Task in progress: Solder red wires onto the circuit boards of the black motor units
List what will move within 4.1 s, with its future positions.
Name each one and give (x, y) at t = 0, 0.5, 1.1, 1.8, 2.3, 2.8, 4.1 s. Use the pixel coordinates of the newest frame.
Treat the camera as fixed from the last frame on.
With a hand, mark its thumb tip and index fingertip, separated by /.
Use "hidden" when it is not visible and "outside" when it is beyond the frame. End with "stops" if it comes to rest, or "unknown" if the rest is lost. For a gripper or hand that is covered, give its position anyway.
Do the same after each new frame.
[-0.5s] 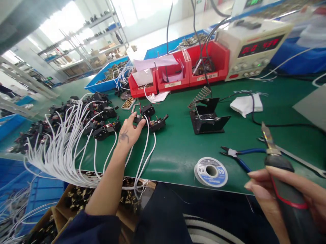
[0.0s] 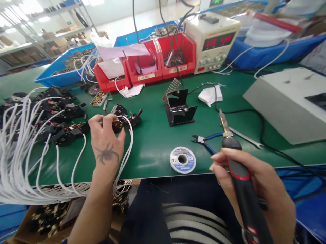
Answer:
black and red soldering iron: hidden (232, 177) (225, 176) (233, 182) (213, 176) (204, 172) (206, 183)
black motor unit with circuit board: (115, 125) (79, 128) (185, 161) (187, 163) (180, 162) (179, 161) (180, 159)
left hand: (120, 129)/(114, 118) (93, 129)/(82, 117) (186, 174)/(178, 160) (192, 180)/(175, 149) (179, 175)/(179, 172) (180, 172)/(180, 179) (172, 163)/(176, 168)

